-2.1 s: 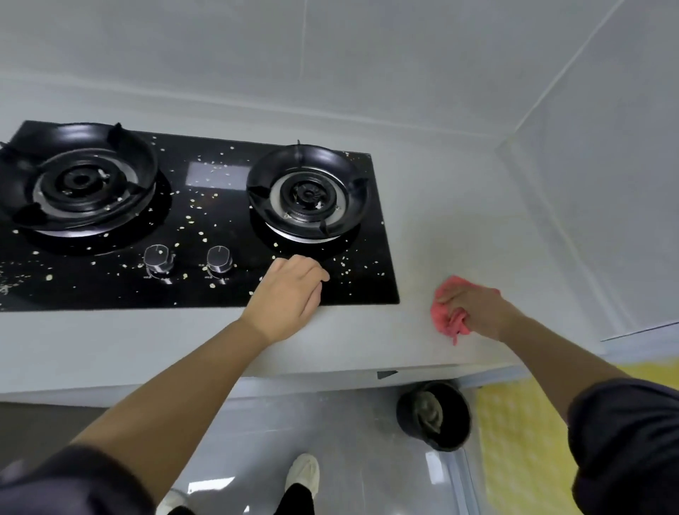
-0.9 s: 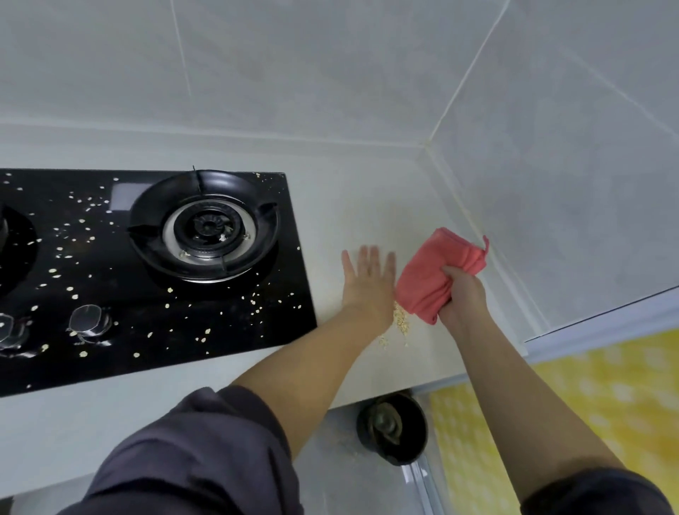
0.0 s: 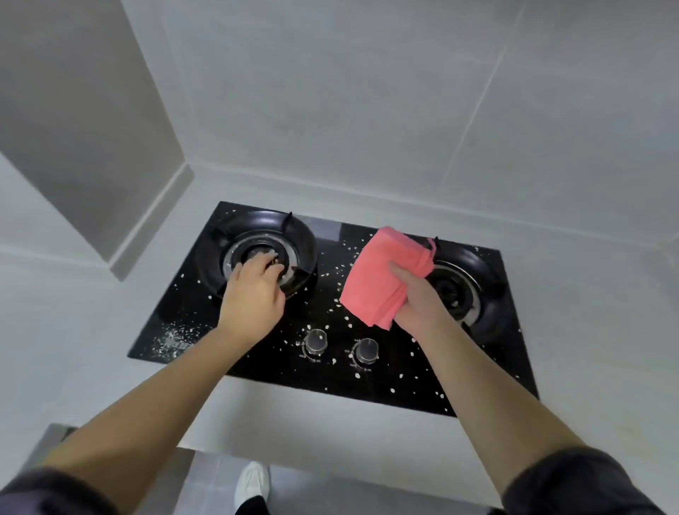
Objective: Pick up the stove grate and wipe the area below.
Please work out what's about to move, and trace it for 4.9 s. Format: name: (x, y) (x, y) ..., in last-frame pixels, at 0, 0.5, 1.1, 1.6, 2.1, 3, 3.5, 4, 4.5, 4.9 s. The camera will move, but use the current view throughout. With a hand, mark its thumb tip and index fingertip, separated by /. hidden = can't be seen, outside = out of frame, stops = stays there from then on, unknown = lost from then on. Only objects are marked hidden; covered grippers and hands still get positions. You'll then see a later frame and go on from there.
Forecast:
pink cleaning cloth: (382, 275) (301, 244) (293, 205) (295, 183) (286, 218) (338, 226) (337, 275) (291, 245) (288, 287) (328, 238)
round black stove grate: (258, 255) (254, 256) (242, 219) (212, 169) (215, 173) (222, 179) (232, 176) (216, 175) (227, 167) (221, 155)
left hand: (275, 289)/(279, 267) (197, 243)/(200, 244) (187, 206)/(192, 202) (160, 174)/(168, 176) (163, 179)/(167, 178) (173, 189)/(179, 190) (181, 191)/(187, 190) (164, 188)/(172, 188) (177, 178)/(185, 180) (169, 164)/(175, 164)
right hand: (385, 266)/(386, 263) (298, 232)/(301, 238) (301, 196)/(302, 197) (303, 192)/(296, 183) (291, 226)/(276, 227) (341, 233)/(327, 229) (335, 267)/(322, 271) (303, 245)/(284, 244) (293, 281)/(276, 288) (331, 229)/(321, 232)

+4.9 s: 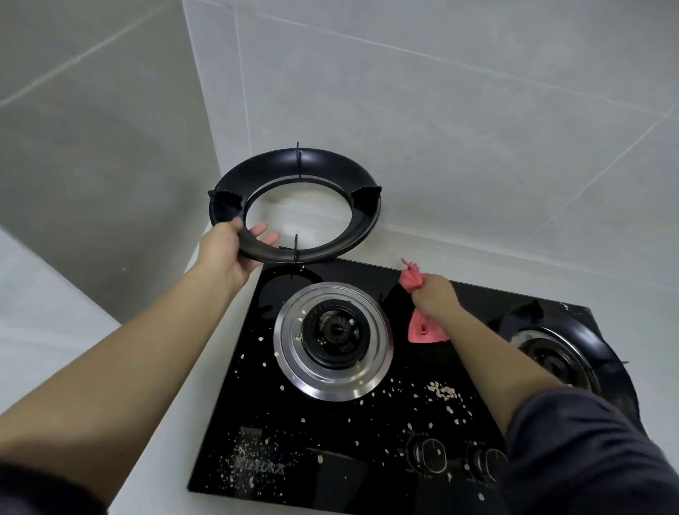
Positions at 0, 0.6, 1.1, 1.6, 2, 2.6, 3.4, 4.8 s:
pink cleaning cloth: (422, 308) (291, 270) (243, 348) (293, 392) (283, 307) (304, 381) (251, 387) (389, 385)
round black stove grate: (296, 205) (278, 191) (282, 208) (278, 215) (279, 209) (294, 184) (278, 189) (291, 259)
left hand: (241, 223)/(245, 220) (220, 205)/(227, 205) (219, 228)/(229, 223) (211, 237)/(220, 233) (206, 225)/(216, 225) (228, 200)/(238, 197) (206, 204)/(219, 201) (228, 283)/(238, 277)
right hand: (424, 296)/(413, 300) (295, 265)/(280, 272) (258, 343)/(230, 347) (294, 384)/(287, 390) (292, 293)/(288, 283) (295, 365)/(290, 371) (270, 380)/(241, 392) (398, 376)/(384, 392)

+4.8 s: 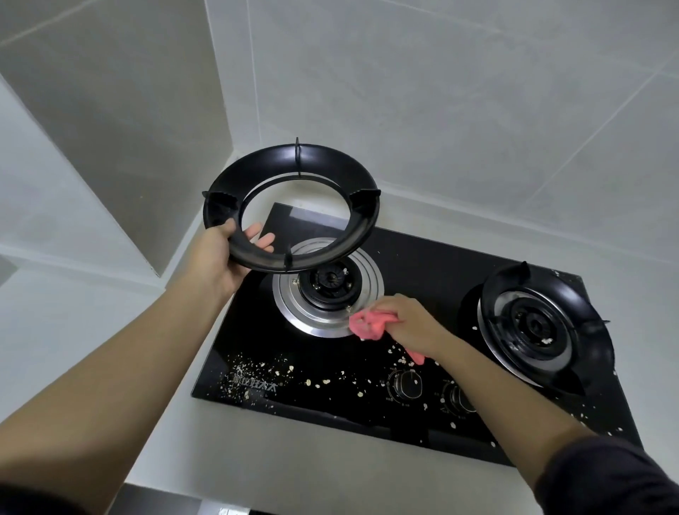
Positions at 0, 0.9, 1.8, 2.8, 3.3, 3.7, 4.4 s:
pink cleaning cloth: (378, 327) (287, 375) (421, 294) (416, 332) (394, 247) (406, 280) (431, 349)
round black stove grate: (292, 207) (275, 221) (301, 224) (304, 240) (299, 238) (300, 252) (316, 274)
left hand: (234, 223)/(243, 221) (215, 233)/(222, 233) (256, 237)/(266, 236) (259, 247)/(270, 249) (256, 249)/(266, 249) (255, 260)/(268, 263) (271, 279)/(283, 282)
right hand: (387, 320)/(372, 332) (301, 385)/(275, 397) (411, 291)/(406, 297) (403, 335)/(395, 347) (413, 256)/(386, 245) unknown

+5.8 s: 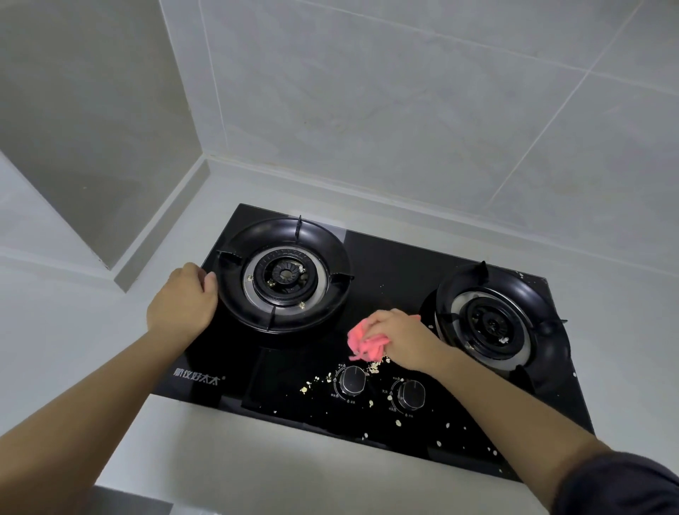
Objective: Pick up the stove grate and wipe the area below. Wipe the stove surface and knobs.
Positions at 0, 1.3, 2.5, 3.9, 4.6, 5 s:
pink cleaning cloth: (371, 338) outside outside (228, 197) (169, 259) (165, 261)
left hand: (208, 272)/(201, 282) outside (639, 378)/(637, 351) (160, 260)/(176, 229) (113, 299)/(151, 274) (78, 325)/(107, 312)
right hand: (384, 344)/(354, 345) outside outside (234, 205)/(222, 214) (182, 260)/(161, 269) (170, 264)/(161, 261)

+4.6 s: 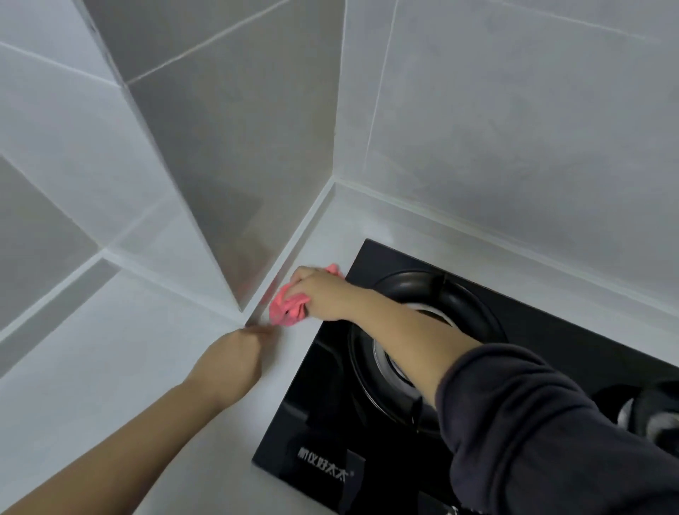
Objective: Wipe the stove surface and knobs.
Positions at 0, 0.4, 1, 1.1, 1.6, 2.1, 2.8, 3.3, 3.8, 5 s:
pink cleaning cloth: (295, 302) (295, 307) (232, 402) (215, 449) outside outside (463, 510) outside outside (602, 494)
left hand: (242, 348)/(278, 318) (206, 370)/(230, 353) (202, 397)/(202, 355) (198, 408)/(197, 363) (191, 498)/(189, 439) outside/(248, 474) outside/(335, 501) outside/(401, 510) outside (487, 510)/(494, 461)
right hand: (309, 305)/(286, 312) (300, 312)/(289, 304) (249, 406)/(233, 396) (228, 464)/(212, 448) outside outside outside/(443, 463) outside outside (656, 509)/(608, 487)

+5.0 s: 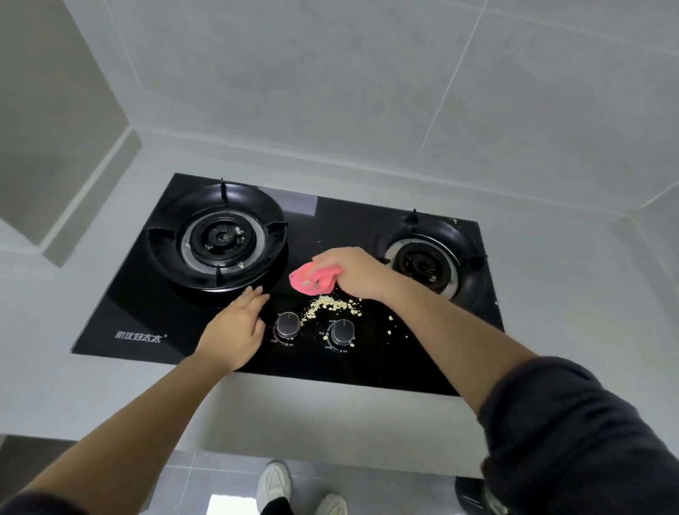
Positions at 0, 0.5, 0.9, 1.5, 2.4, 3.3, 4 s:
pink cleaning cloth: (316, 277) (326, 293) (322, 241) (323, 281) (435, 347) (608, 326) (599, 350)
left hand: (257, 316)/(266, 290) (245, 315)/(254, 284) (251, 312)/(262, 283) (242, 309)/(258, 281) (298, 297)/(312, 276) (565, 327)/(601, 280) (556, 324)/(566, 297)
right hand: (341, 272)/(323, 274) (329, 304)/(317, 300) (319, 246)/(303, 238) (329, 297)/(311, 287) (453, 360)/(419, 350) (609, 317)/(593, 307) (613, 335)/(611, 336)

